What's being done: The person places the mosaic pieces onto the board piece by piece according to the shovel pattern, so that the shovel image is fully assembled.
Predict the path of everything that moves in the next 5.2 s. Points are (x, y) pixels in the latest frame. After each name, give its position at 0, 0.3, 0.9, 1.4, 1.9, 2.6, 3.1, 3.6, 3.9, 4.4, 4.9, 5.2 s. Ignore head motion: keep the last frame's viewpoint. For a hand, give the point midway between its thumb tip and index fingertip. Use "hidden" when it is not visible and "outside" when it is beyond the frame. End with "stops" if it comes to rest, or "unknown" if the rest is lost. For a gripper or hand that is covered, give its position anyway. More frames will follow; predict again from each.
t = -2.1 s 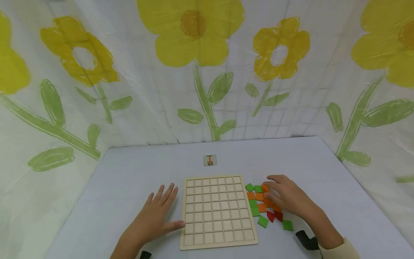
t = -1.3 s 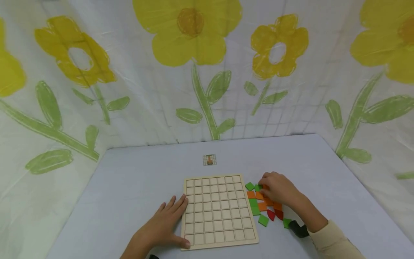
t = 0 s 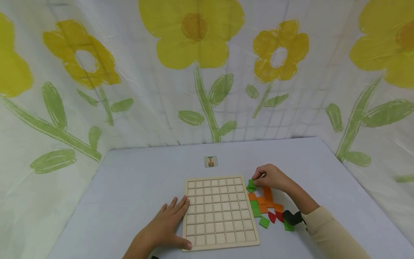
green square tile: (252, 183) (245, 183) (232, 182) (223, 182) (216, 182) (209, 181) stops
right hand: (251, 182) (244, 182) (231, 180) (223, 180) (215, 180) (207, 180) (205, 182) (215, 180) (245, 185) stops

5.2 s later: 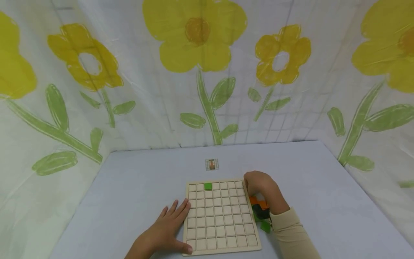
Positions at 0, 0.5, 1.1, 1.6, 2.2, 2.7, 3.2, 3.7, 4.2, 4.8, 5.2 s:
green square tile: hidden hidden hidden (249, 185) (251, 186) (245, 180) (237, 181) (226, 184) (219, 186) (216, 185) (216, 187)
right hand: (248, 191) (247, 191) (247, 191) (249, 187) (249, 182) (243, 177) (234, 178) (224, 181) (217, 183) (215, 182) (214, 185)

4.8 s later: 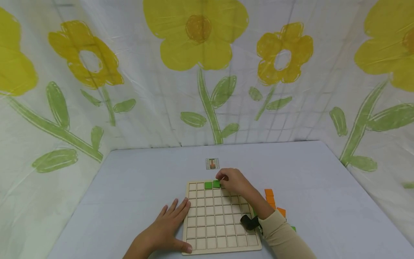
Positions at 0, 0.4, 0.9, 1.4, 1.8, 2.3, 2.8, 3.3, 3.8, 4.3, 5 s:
green square tile: (255, 208) (255, 208) (255, 208) (255, 208) (255, 206) (256, 206) (254, 201) (243, 194) (234, 190) (228, 187) (224, 185)
right hand: (215, 181) (214, 184) (243, 196) (255, 209) (254, 209) (255, 208) (254, 203) (243, 195) (233, 190) (227, 186) (224, 186)

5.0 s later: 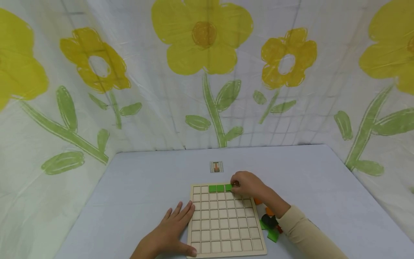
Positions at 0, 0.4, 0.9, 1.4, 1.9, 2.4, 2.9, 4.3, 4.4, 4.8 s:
orange square tile: (257, 201) (257, 201) (258, 201) (258, 200) (258, 200) (257, 198) (249, 199) (240, 198) stops
right hand: (228, 189) (228, 190) (243, 194) (258, 201) (257, 201) (256, 200) (249, 201) (240, 200) stops

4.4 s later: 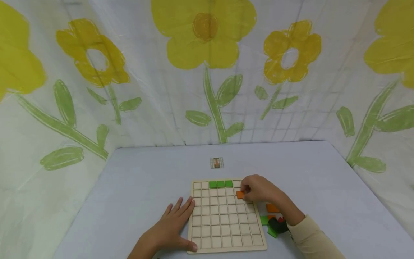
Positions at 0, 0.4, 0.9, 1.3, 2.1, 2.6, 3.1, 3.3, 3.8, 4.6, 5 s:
orange square tile: (240, 194) (238, 195) (232, 195) (229, 194) (222, 192) stops
right hand: (241, 196) (239, 197) (232, 197) (229, 197) (222, 196) (221, 195) (232, 192) (246, 188) (269, 187) (270, 193) (267, 193)

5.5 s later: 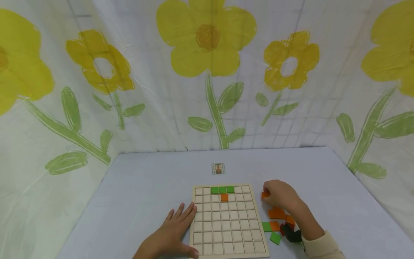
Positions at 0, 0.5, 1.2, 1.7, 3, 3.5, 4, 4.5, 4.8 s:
orange square tile: (265, 195) (253, 201) (237, 205) (231, 206) (223, 205) stops
right hand: (262, 198) (249, 203) (237, 208) (228, 208) (221, 208) (238, 205) (274, 204) (278, 208) (277, 210)

